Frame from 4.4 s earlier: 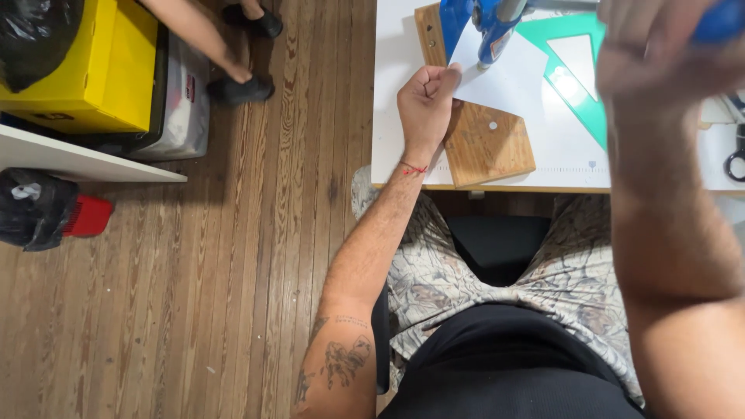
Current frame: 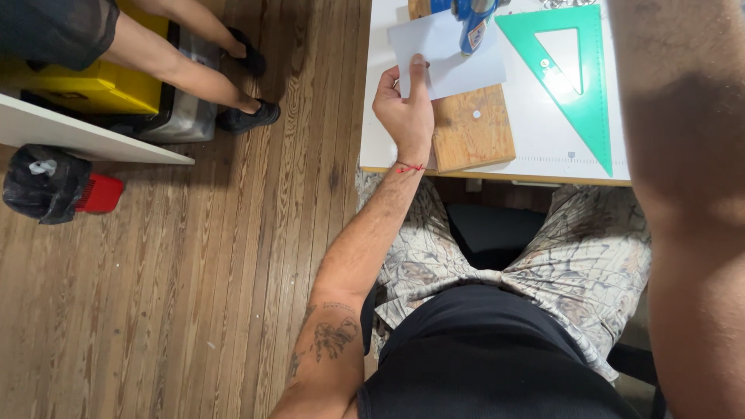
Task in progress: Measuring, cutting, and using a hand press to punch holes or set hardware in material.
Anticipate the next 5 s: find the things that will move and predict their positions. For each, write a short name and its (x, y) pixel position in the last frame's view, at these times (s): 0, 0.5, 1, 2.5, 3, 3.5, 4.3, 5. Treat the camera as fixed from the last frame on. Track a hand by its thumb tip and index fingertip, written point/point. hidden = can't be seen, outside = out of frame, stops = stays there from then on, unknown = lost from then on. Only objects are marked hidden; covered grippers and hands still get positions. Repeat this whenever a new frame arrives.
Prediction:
white folded sheet: (448, 58) (447, 59) (447, 59) (452, 53) (455, 49) (454, 64) (498, 140) (517, 177)
blue hand press with lever: hidden hidden (467, 5) outside (467, 8) (466, 33) stops
left hand: (418, 60)/(419, 69) (418, 60)/(420, 67) (413, 63)/(416, 72) (411, 63)/(417, 80) (417, 61)/(420, 65) (415, 75)/(421, 67) (442, 154)/(447, 141) (530, 219)/(520, 202)

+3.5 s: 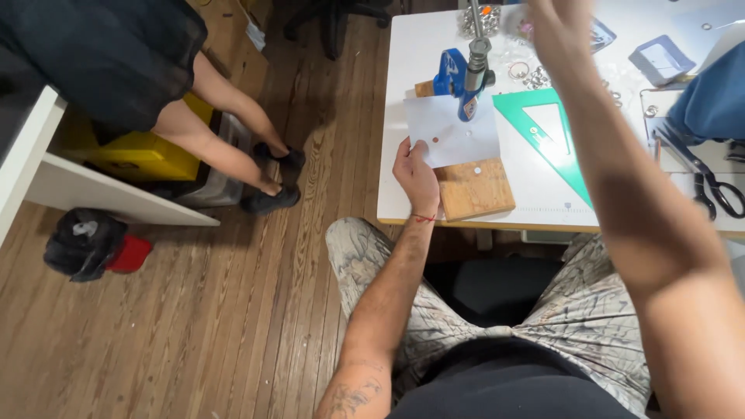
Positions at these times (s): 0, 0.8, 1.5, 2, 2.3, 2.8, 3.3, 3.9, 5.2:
white folded sheet: (454, 130) (494, 188) (511, 216) (522, 232) (613, 230) (537, 242) (541, 275) (587, 188) (633, 201)
left hand: (422, 139)/(426, 133) (446, 201)/(450, 190) (524, 250)/(514, 235) (472, 200)/(468, 197) (542, 150)/(527, 155) (516, 229)/(509, 223) (527, 233)/(531, 219) (533, 80)/(538, 72) (604, 188)/(599, 182)
right hand: outside (519, 207)/(506, 207) (518, 227)/(508, 220) (557, 222)/(554, 211) (656, 220)/(648, 193) (564, 263)/(561, 238) (567, 258)/(549, 243) (627, 175)/(626, 172) (683, 194)/(688, 185)

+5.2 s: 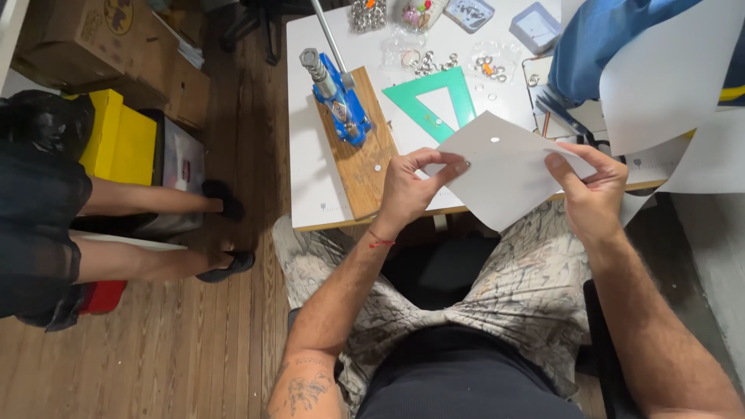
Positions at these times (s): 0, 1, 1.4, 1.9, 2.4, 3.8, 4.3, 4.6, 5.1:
white folded sheet: (503, 170) (488, 197) (469, 209) (452, 242) (456, 231) (310, 189) (298, 125) (343, 123) (337, 126)
left hand: (465, 164)/(462, 158) (446, 185)/(441, 177) (418, 200)/(420, 187) (404, 244)/(411, 235) (437, 219)/(434, 203) (290, 192)/(294, 184) (323, 145)/(323, 141) (348, 145)/(352, 133) (348, 142)/(357, 126)
right hand: (551, 154)/(556, 144) (532, 167)/(536, 156) (523, 196)/(526, 183) (516, 265)/(504, 262) (466, 232)/(452, 204) (392, 183)/(386, 177) (359, 136)/(361, 143) (363, 118)/(370, 126) (368, 119)/(374, 124)

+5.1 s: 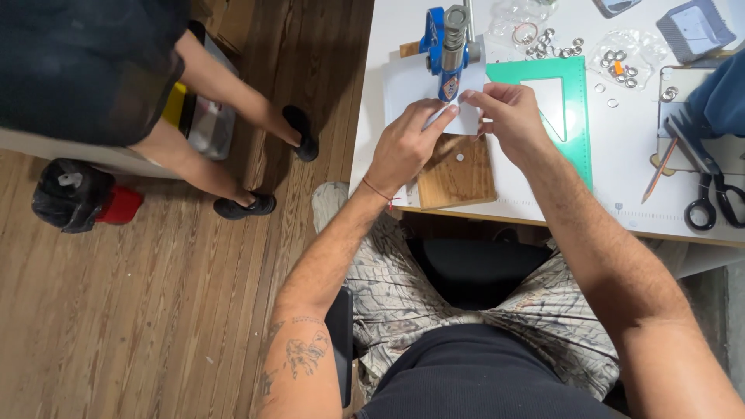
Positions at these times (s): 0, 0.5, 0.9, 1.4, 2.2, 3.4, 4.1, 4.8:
white folded sheet: (428, 95) (432, 87) (430, 73) (441, 90) (447, 107) (437, 102) (430, 103) (423, 105)
small metal washer ring: (612, 102) (612, 102) hidden hidden hidden (503, 210) (470, 143) (461, 121)
left hand: (441, 120)/(457, 103) (454, 107)/(444, 103) (450, 100)/(442, 93) (444, 111)/(431, 109) (451, 129)/(440, 128) (454, 128)/(445, 119) (453, 127)/(445, 119) (454, 134)/(445, 118)
right hand: (464, 94)/(466, 102) (469, 101)/(472, 99) (603, 26)/(602, 21) (639, 101)/(638, 92) (617, 223)/(620, 195) (499, 217)/(523, 202) (469, 146)/(475, 139) (458, 124)/(460, 124)

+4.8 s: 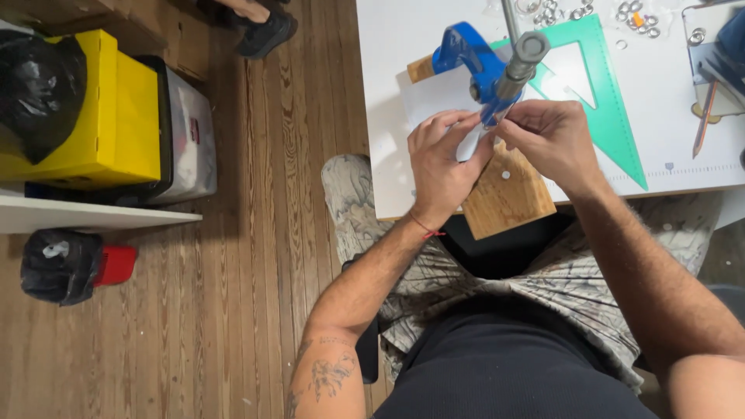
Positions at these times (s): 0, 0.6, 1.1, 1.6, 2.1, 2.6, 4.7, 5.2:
white folded sheet: (454, 111) (459, 115) (455, 115) (469, 123) (469, 129) (492, 131) (496, 175) (481, 177)
blue hand press with lever: (487, 72) (487, 72) (487, 72) (487, 72) (485, 73) (519, 86) (504, 89) hidden
left hand: (493, 135)/(483, 120) (490, 136)/(484, 121) (479, 143)/(478, 127) (485, 137)/(478, 125) (482, 135)/(477, 125) (490, 135)/(488, 127) outside/(488, 40) (440, 122)/(412, 96)
right hand: (495, 124)/(496, 123) (495, 125)/(499, 130) (496, 130)/(495, 124) (499, 138)/(495, 111) outside outside outside/(674, 83) unknown

